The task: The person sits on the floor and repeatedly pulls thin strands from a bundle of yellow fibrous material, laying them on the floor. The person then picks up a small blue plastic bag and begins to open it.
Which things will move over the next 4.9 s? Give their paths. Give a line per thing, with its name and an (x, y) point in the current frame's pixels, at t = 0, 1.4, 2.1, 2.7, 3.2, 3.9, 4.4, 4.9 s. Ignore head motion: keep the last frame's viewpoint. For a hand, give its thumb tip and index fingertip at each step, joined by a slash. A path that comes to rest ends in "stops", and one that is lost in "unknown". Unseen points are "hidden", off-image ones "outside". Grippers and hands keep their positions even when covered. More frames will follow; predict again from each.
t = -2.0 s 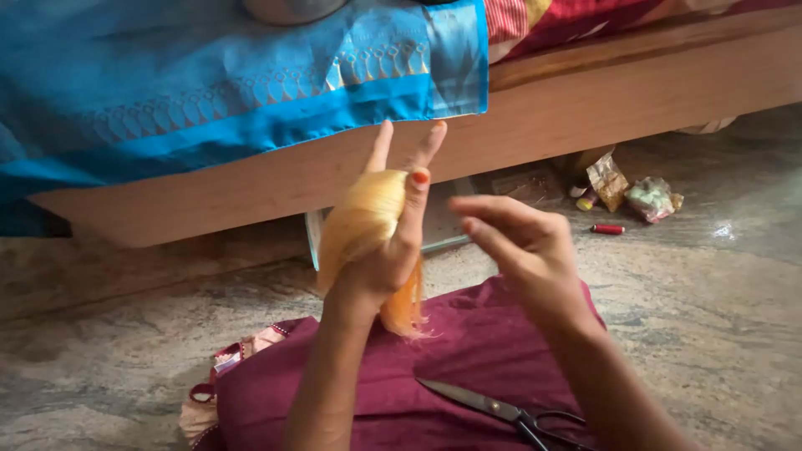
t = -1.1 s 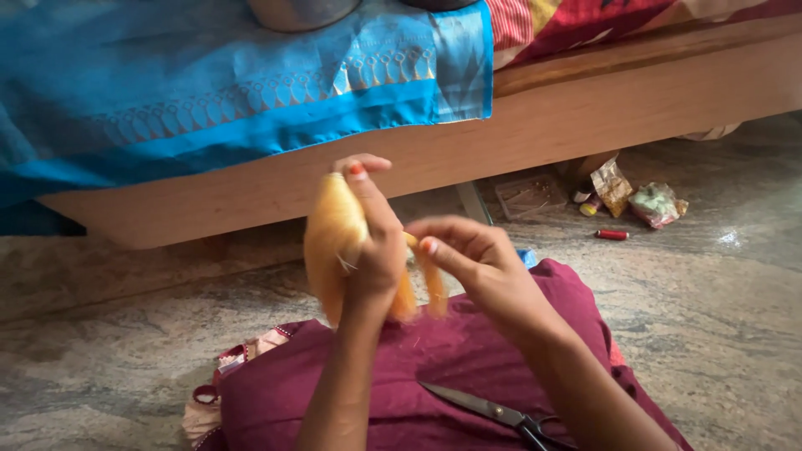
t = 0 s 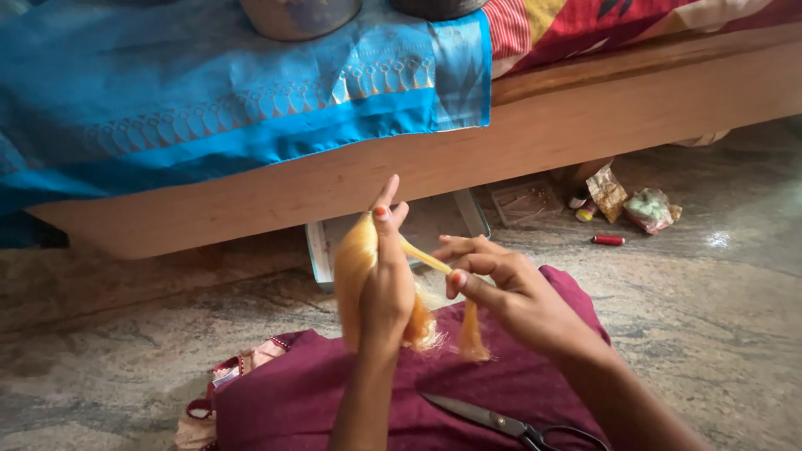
large bundle of yellow fibre: (356, 257) (362, 325) (442, 300) (390, 226) (376, 217) (339, 221) (338, 232) (341, 230)
thin yellow fibre strand: (432, 262) hidden (732, 327) stops
left hand: (373, 211)/(390, 178) (242, 299)/(246, 305) (349, 242)/(400, 286) (466, 180)/(496, 193) (441, 165)/(469, 174) (390, 163)/(417, 146) (381, 177)/(398, 160) (386, 178)/(408, 165)
right hand: (447, 279)/(444, 294) (787, 305)/(794, 312) (662, 310)/(690, 325) (452, 259)/(447, 241) (459, 232)/(466, 229) (444, 259)/(439, 259) (444, 259)/(434, 244) (436, 258)/(417, 235)

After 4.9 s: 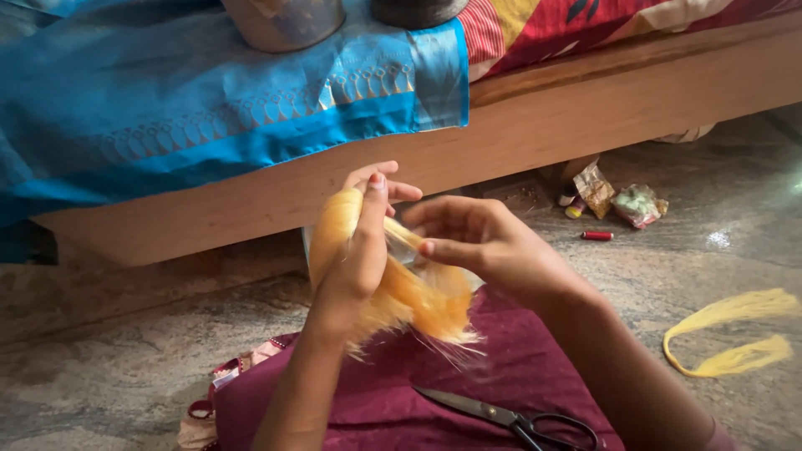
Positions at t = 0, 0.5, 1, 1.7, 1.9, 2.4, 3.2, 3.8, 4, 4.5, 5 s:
large bundle of yellow fibre: (336, 225) (319, 230) (323, 224) (321, 225) (322, 223) (316, 238) (326, 265) (355, 242) (285, 232) (369, 255) (336, 248)
thin yellow fibre strand: (405, 236) (401, 226) (406, 224) (393, 227) (394, 226) (437, 288) (435, 258) (434, 237) (397, 235) (414, 292) (390, 246)
left hand: (375, 176)/(396, 165) (353, 178)/(384, 174) (360, 177)/(382, 170) (356, 178)/(383, 170) (353, 177)/(387, 175) (358, 180)/(398, 204) (385, 207)/(396, 185) (392, 186)/(397, 173) (297, 162)/(322, 154) (393, 191)/(401, 187) (349, 179)/(365, 182)
right hand: (422, 246)/(405, 227) (414, 238)/(406, 251) (397, 248)/(401, 247) (407, 246)/(403, 248) (410, 245)/(407, 248) (514, 381)/(499, 387) (509, 282)/(506, 278) (434, 253)/(418, 259) (435, 262)/(422, 267) (428, 247)/(407, 219) (420, 257)/(406, 259)

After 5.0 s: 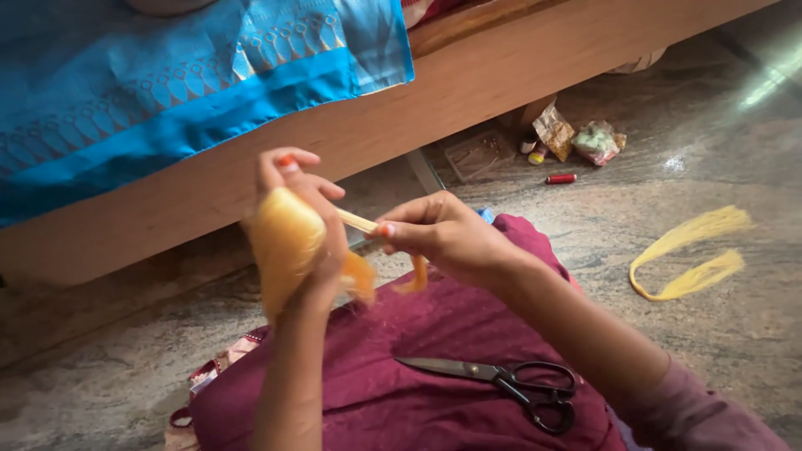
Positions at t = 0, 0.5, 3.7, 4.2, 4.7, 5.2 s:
large bundle of yellow fibre: (288, 236) (280, 238) hidden (335, 260) (321, 232) (318, 224)
thin yellow fibre strand: (360, 223) (369, 246) (631, 220) stops
left hand: (289, 156)/(309, 157) (273, 162)/(293, 165) unknown
right hand: (386, 231)/(372, 235) (409, 241)/(403, 232) (533, 186)/(537, 190) (414, 282)/(402, 265) (416, 252)/(407, 243) (404, 260)/(417, 248)

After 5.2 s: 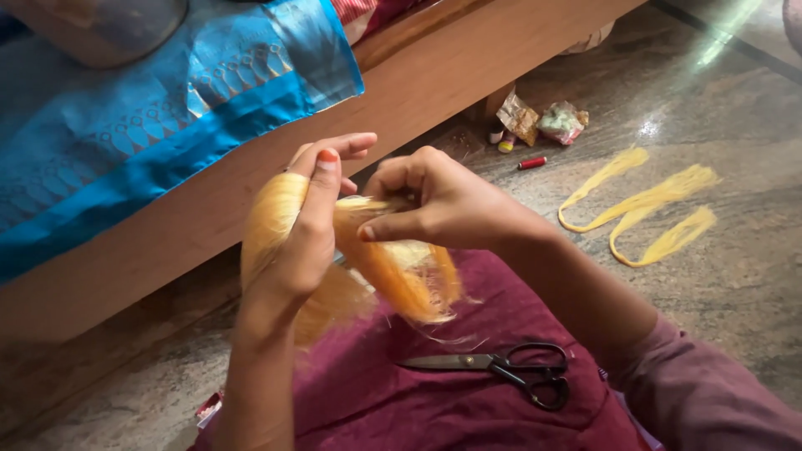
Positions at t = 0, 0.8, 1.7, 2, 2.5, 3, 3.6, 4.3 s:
large bundle of yellow fibre: (276, 215) (279, 212) (282, 212) (283, 210) (284, 210) (282, 216) (287, 219) (234, 237)
thin yellow fibre strand: hidden hidden hidden hidden (353, 203) (351, 208) (360, 206) (383, 267)
left hand: (328, 150)/(369, 139) (322, 153)/(364, 147) (320, 150)/(359, 145) (321, 150)/(358, 144) (322, 149)/(360, 148) (317, 157)/(355, 153) (312, 160)/(352, 158) (289, 141)/(327, 117)
right hand: (366, 240)/(379, 228) (370, 229)/(366, 227) (363, 229)/(345, 212) (365, 215)/(364, 213) (363, 218)/(356, 214) (361, 218)/(355, 222) (382, 222)/(378, 230) (493, 346)/(447, 344)

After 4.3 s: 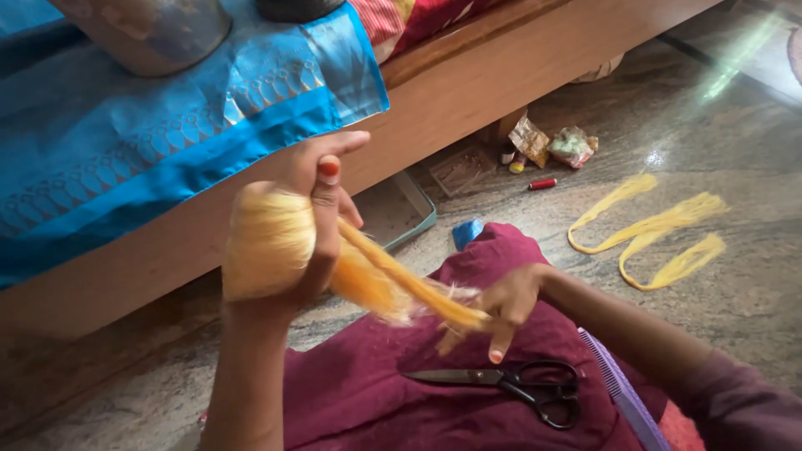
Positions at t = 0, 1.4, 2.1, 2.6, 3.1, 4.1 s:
large bundle of yellow fibre: (273, 238) (363, 282) (317, 242) (322, 246) (280, 241) (328, 240)
thin yellow fibre strand: (401, 276) hidden (387, 275) (388, 252) (371, 275) (382, 260)
left hand: (333, 152)/(364, 132) (399, 204)/(402, 191) (334, 170)/(342, 163) (347, 186)/(361, 187) (272, 174)/(290, 170) (338, 179)/(348, 182)
right hand: (501, 361)/(455, 357) (420, 241)/(412, 247) (374, 243)/(368, 258) (379, 232)/(379, 254) (400, 273)/(397, 289) (382, 245)/(374, 259)

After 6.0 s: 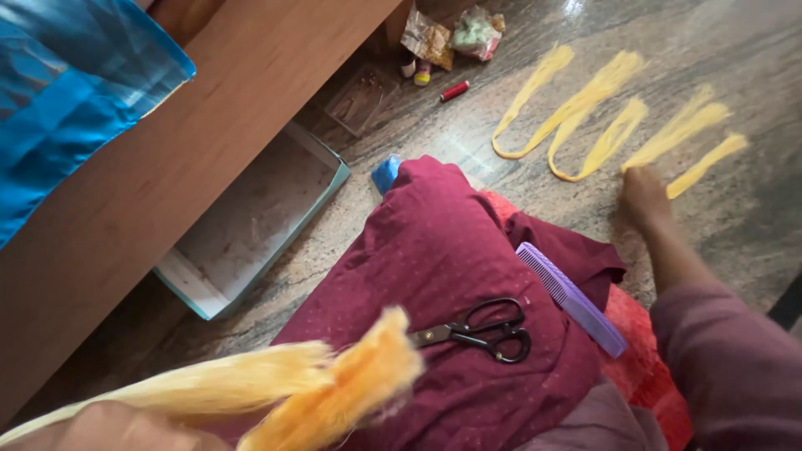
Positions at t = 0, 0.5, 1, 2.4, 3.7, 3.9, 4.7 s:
large bundle of yellow fibre: hidden (120, 407) (49, 367) (42, 339) (93, 379) (108, 349) (76, 358)
thin yellow fibre strand: (649, 154) (641, 183) stops
right hand: (628, 176)/(630, 178) (528, 117)/(535, 120) (221, 317)/(210, 294) (218, 313)/(228, 302) (281, 290)/(268, 277) (218, 315)/(205, 312) (354, 256)/(347, 252)

